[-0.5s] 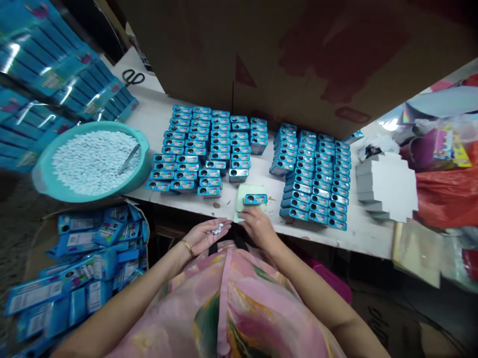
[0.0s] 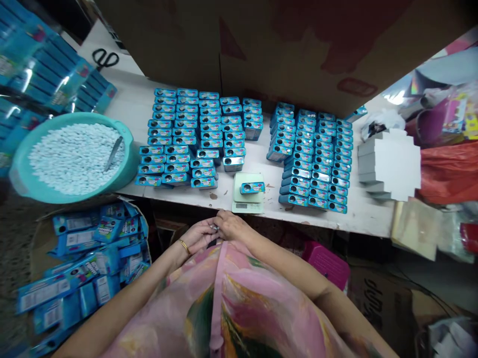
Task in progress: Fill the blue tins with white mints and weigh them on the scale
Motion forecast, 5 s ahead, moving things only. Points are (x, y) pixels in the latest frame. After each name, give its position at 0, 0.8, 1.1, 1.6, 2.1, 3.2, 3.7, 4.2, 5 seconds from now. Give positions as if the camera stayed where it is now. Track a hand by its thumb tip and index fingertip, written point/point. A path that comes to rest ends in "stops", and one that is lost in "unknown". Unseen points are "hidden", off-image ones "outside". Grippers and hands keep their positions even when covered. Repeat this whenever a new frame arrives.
blue tin: (252, 187) (252, 187) (252, 187) (239, 192) (246, 192) (250, 190) (260, 145) (253, 133) (253, 133)
blue tin: (279, 150) (279, 150) (279, 150) (279, 150) (279, 150) (279, 150) (279, 150) (274, 149) (244, 187)
handful of white mints: (214, 228) (220, 218) (221, 214) (223, 198) (221, 199) (209, 208) (195, 210) (186, 215) (203, 211)
left hand: (216, 233)/(222, 220) (222, 222)/(229, 211) (221, 210)/(227, 206) (223, 188)/(229, 188) (223, 191)/(228, 190) (210, 202)/(213, 198) (195, 205)/(198, 200) (187, 210)/(189, 204) (204, 205)/(207, 199)
right hand: (218, 231)/(217, 225) (224, 221)/(221, 217) (251, 204)/(251, 193) (249, 197)/(242, 186) (252, 197)/(250, 187) (256, 198)/(261, 180) (262, 150)/(261, 138) (277, 149)/(275, 144) (248, 193)/(242, 193)

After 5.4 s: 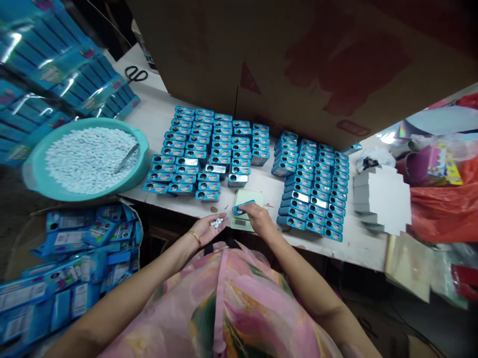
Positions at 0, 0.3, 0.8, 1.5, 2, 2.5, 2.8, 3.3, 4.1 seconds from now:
blue tin: (243, 208) (245, 207) (242, 207) (256, 203) (247, 209) (257, 203) stops
handful of white mints: (217, 223) (208, 223) (217, 218) (237, 207) (234, 206) (233, 208) (218, 219) (212, 224) (215, 223)
left hand: (219, 216)/(223, 213) (211, 217)/(215, 213) (218, 209)/(223, 209) (242, 198)/(246, 197) (238, 198)/(242, 198) (235, 201)/(238, 200) (219, 211)/(223, 209) (212, 216)/(216, 214) (216, 215)/(220, 213)
right hand: (250, 210)/(239, 208) (264, 206)/(260, 199) (248, 210)/(246, 200) (254, 212)/(244, 203) (260, 213)/(253, 202) (262, 210)/(263, 200) (258, 210)/(263, 201) (275, 224)/(278, 215) (259, 215)/(264, 202)

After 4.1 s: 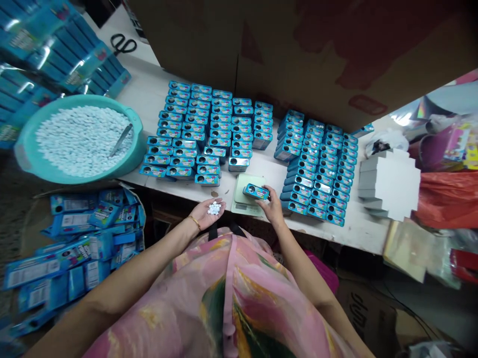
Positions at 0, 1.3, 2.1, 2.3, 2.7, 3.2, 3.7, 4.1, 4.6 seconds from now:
handful of white mints: (214, 208) (215, 201) (211, 215) (222, 219) (221, 226) (228, 208) (217, 212) (207, 212) (206, 213)
left hand: (215, 200)/(219, 198) (216, 192)/(220, 193) (214, 207)/(220, 205) (225, 212)/(229, 211) (228, 220)/(231, 220) (231, 203)/(238, 202) (220, 207)/(228, 203) (211, 207)/(218, 202) (208, 207)/(215, 203)
right hand: (259, 200)/(264, 187) (256, 196)/(260, 185) (254, 224)/(250, 221) (235, 223)/(230, 216) (229, 227)/(226, 225) (248, 200)/(244, 196) (253, 191)/(249, 186) (278, 194)/(278, 190) (259, 191)/(257, 189)

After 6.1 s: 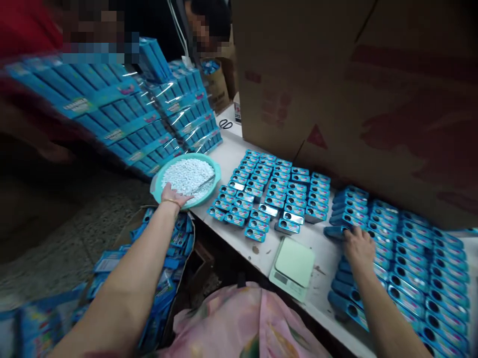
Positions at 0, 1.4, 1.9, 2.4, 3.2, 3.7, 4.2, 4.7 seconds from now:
blue tin: (339, 232) (306, 264) (306, 264) (306, 264) (306, 264) (306, 264) (306, 264) (320, 225)
handful of white mints: hidden hidden hidden hidden (275, 266) (254, 266) (270, 272) (246, 260)
right hand: (351, 240)/(347, 237) (341, 341)/(336, 329) (324, 318)/(319, 308) (271, 282)/(267, 270) (309, 272)/(302, 266) (317, 281)/(313, 276) (295, 277)/(293, 267) (324, 234)/(323, 222)

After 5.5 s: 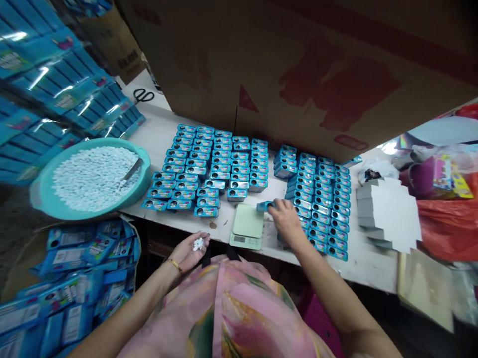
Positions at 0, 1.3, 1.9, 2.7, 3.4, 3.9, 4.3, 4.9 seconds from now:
blue tin: (267, 206) (251, 224) (251, 224) (252, 224) (245, 227) (243, 233) (244, 231) (249, 224)
handful of white mints: (199, 244) (206, 260) (217, 246) (209, 247) (215, 240) (224, 233) (225, 234) (214, 237)
left hand: (201, 234)/(203, 234) (213, 248)/(218, 248) (221, 238)/(228, 237) (210, 248)/(215, 235) (217, 231)/(222, 230) (225, 223)/(231, 223) (229, 225)/(233, 224) (215, 228)/(220, 227)
right hand: (274, 212)/(268, 208) (209, 262)/(209, 259) (248, 225)/(243, 222) (262, 231)/(262, 220) (251, 234)/(249, 222) (248, 241)/(245, 227) (248, 244)/(242, 230) (253, 230)/(254, 219)

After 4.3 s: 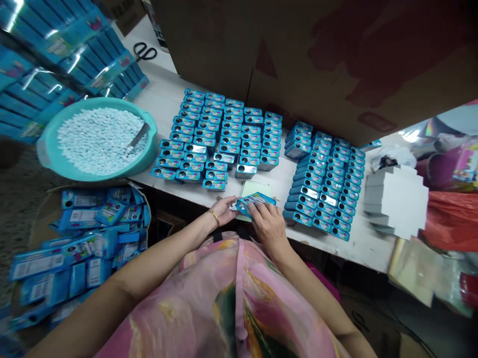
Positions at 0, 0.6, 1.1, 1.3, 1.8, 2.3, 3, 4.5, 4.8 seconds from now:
blue tin: (252, 204) (256, 199) (259, 198) (259, 198) (259, 198) (249, 205) (257, 197) (267, 168) (267, 168)
blue tin: (298, 147) (298, 147) (298, 147) (298, 147) (298, 147) (298, 147) (298, 147) (278, 182) (257, 198)
handful of white mints: (232, 207) (221, 208) (207, 213) (207, 213) (216, 212) (229, 205) (225, 205) (211, 210) (215, 213)
left hand: (237, 198)/(241, 198) (222, 200)/(227, 199) (207, 206)/(212, 204) (208, 206)/(213, 204) (215, 205)/(221, 204) (230, 196)/(236, 196) (228, 199)/(231, 197) (214, 204)/(217, 200) (218, 206)/(222, 204)
right hand: (256, 216)/(251, 203) (260, 205)/(261, 195) (269, 214)/(279, 199) (268, 216)/(277, 201) (261, 209)/(266, 196) (260, 213)/(257, 200) (262, 204)/(264, 195) (285, 188)/(278, 185) (261, 204)/(258, 196)

